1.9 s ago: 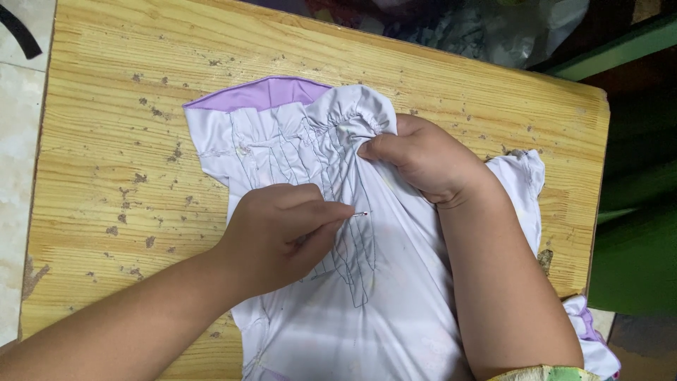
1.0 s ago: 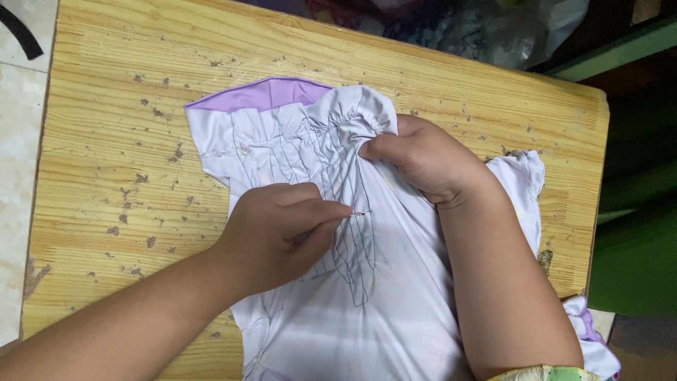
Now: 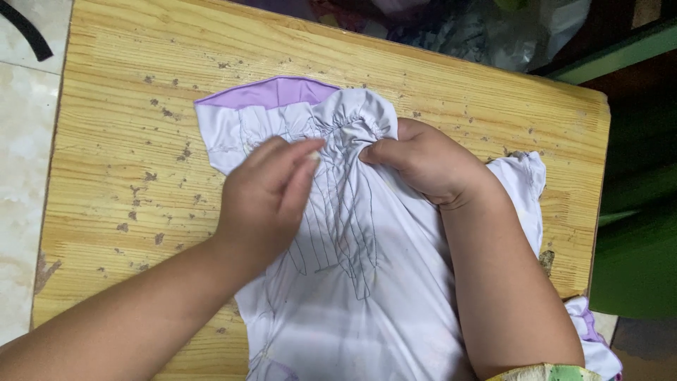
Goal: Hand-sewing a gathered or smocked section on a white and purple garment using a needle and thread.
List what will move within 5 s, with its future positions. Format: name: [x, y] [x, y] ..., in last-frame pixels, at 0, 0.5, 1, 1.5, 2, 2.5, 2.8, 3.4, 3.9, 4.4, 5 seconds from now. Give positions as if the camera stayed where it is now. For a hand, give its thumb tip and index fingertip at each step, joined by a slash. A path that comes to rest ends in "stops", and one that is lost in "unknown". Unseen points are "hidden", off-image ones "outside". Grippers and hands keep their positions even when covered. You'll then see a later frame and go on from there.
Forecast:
white-handled needle tool (seam ripper): [315, 155] [315, 152] [359, 216] [358, 213] [359, 211] [356, 219] [357, 217] [341, 200] [358, 221] stops
left hand: [309, 162]/[321, 142] [312, 158]/[320, 143] [342, 220]/[362, 212] [335, 227]/[353, 216] [338, 223]/[354, 211] [332, 234]/[353, 221] [336, 230]/[353, 220] [328, 206]/[347, 188] [336, 235]/[353, 227] [336, 233]/[355, 221] [337, 234]/[354, 228]
right hand: [373, 155]/[368, 155] [395, 211]/[396, 197] [390, 195]/[382, 171] [395, 195]/[383, 175] [395, 194]/[381, 172] [394, 211]/[375, 183] [392, 207]/[373, 178] stops

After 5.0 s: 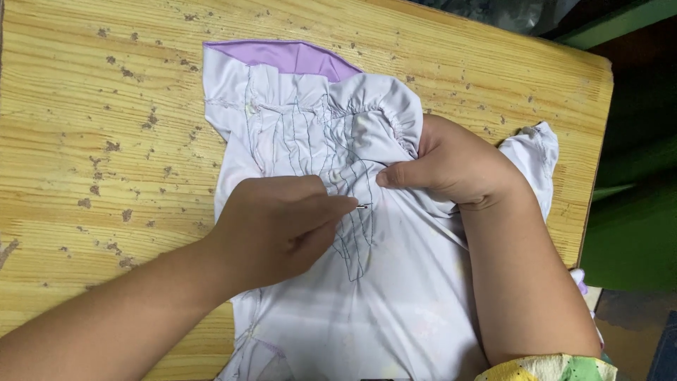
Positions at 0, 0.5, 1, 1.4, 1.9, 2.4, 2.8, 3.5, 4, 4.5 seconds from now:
white-handled needle tool (seam ripper): [359, 206] [356, 203] [299, 151] [357, 208] [357, 205] [344, 190] [357, 206] [358, 206] [360, 179] [282, 133]
left hand: [332, 218]/[351, 211] [332, 217]/[351, 208] [304, 154]/[316, 133] [329, 222]/[353, 214] [334, 219]/[354, 210] [318, 206]/[344, 193] [331, 220]/[352, 211] [334, 220]/[353, 212] [335, 200]/[354, 182] [287, 131]/[302, 111]
right hand: [389, 183]/[371, 159] [387, 182]/[372, 160] [390, 217]/[368, 188] [389, 193]/[368, 161] [387, 192]/[369, 163] [389, 193]/[368, 161] [388, 191]/[368, 160] [389, 190]/[368, 161] [387, 192]/[365, 164] [378, 205]/[355, 163]

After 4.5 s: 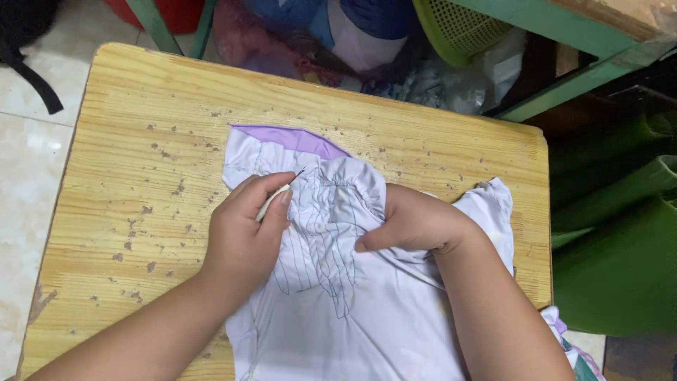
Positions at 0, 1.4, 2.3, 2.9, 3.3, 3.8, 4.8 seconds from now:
white-handled needle tool (seam ripper): [279, 192] [341, 244] [346, 239] [341, 241] [346, 252] stops
left hand: [283, 190]/[295, 175] [320, 258]/[336, 249] [326, 253]/[341, 243] [320, 256]/[338, 241] [323, 268]/[342, 254] [317, 263]/[336, 250] [320, 264]/[341, 253]
right hand: [364, 248]/[342, 213] [367, 230]/[347, 202] [365, 230]/[346, 204] [363, 237]/[344, 212] [367, 227]/[347, 202] stops

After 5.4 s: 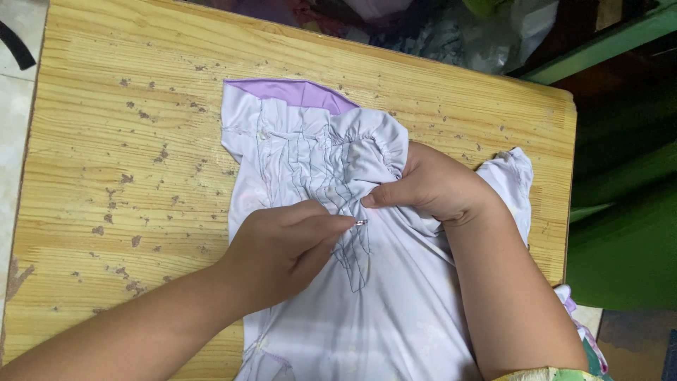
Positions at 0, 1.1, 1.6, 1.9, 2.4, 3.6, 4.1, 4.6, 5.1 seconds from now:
white-handled needle tool (seam ripper): [358, 222] [355, 228] [344, 223] [353, 231] [354, 225] [361, 234] [263, 147] [354, 231] [356, 229]
left hand: [330, 239]/[351, 227] [322, 246]/[350, 233] [319, 238]/[340, 228] [324, 247]/[349, 238] [323, 241]/[350, 229] [331, 247]/[356, 238] [264, 154]/[280, 127] [323, 247]/[350, 236] [323, 245]/[349, 234]
right hand: [375, 206]/[357, 175] [376, 205]/[358, 175] [376, 206]/[357, 181] [374, 205]/[358, 178] [374, 204]/[357, 176] [373, 203]/[351, 177] [360, 222]/[340, 180] [371, 205]/[351, 179] [370, 204]/[351, 177]

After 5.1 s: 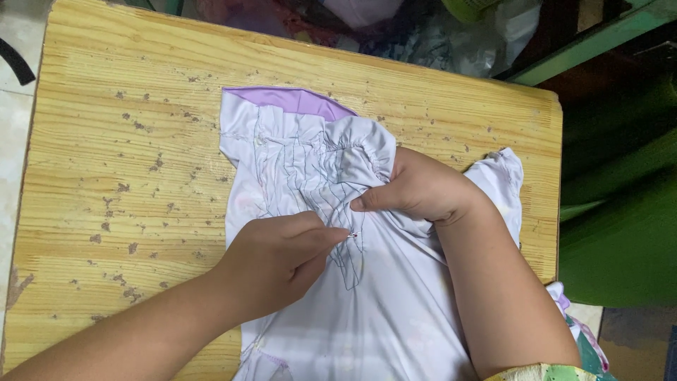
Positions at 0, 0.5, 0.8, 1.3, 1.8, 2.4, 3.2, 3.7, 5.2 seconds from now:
white-handled needle tool (seam ripper): [350, 235] [349, 235] [354, 234] [318, 206] [346, 236] [346, 237] [342, 228] [349, 235] [348, 235]
left hand: [319, 252]/[343, 240] [318, 251]/[343, 239] [321, 251]/[347, 239] [304, 210]/[321, 203] [319, 251]/[342, 239] [320, 251]/[343, 241] [315, 244]/[337, 234] [322, 250]/[346, 241] [321, 252]/[345, 242]
right hand: [364, 210]/[345, 183] [364, 209]/[344, 181] [364, 209]/[345, 183] [365, 207]/[347, 190] stops

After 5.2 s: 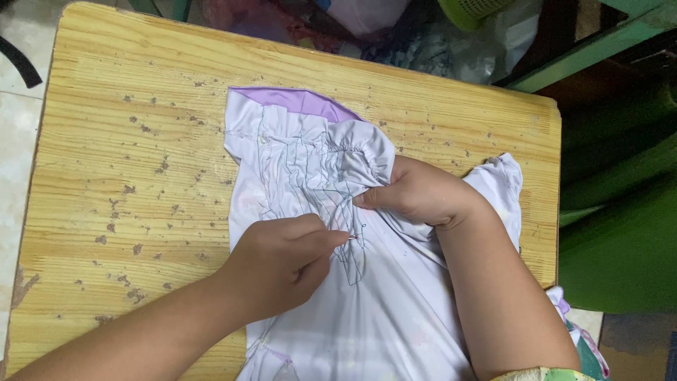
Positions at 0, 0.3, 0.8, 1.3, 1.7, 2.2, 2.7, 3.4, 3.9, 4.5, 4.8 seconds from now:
white and purple garment: [354, 251] [354, 251] [356, 253] [355, 252] [357, 251] [357, 248] [356, 248] [355, 249] [356, 261] [363, 285] [363, 280]
white-handled needle tool (seam ripper): [350, 237] [350, 236] [355, 222] [310, 181] [357, 235] [355, 234] [355, 233] [323, 192] [305, 172] [297, 180] [294, 179]
left hand: [324, 254]/[347, 244] [323, 252]/[348, 243] [324, 244]/[347, 228] [301, 191]/[313, 172] [325, 253]/[352, 239] [326, 252]/[351, 239] [327, 251]/[350, 235] [317, 201]/[333, 179] [304, 176]/[315, 154] [304, 185]/[314, 167] [297, 187]/[311, 170]
right hand: [367, 204]/[352, 194] [367, 205]/[352, 193] [365, 206]/[351, 195] [365, 201]/[351, 183] [366, 199]/[351, 190] [367, 197]/[349, 185] [366, 198]/[350, 188] [363, 199]/[351, 183] [361, 199]/[355, 175] [365, 228]/[358, 187] [365, 233]/[355, 190]

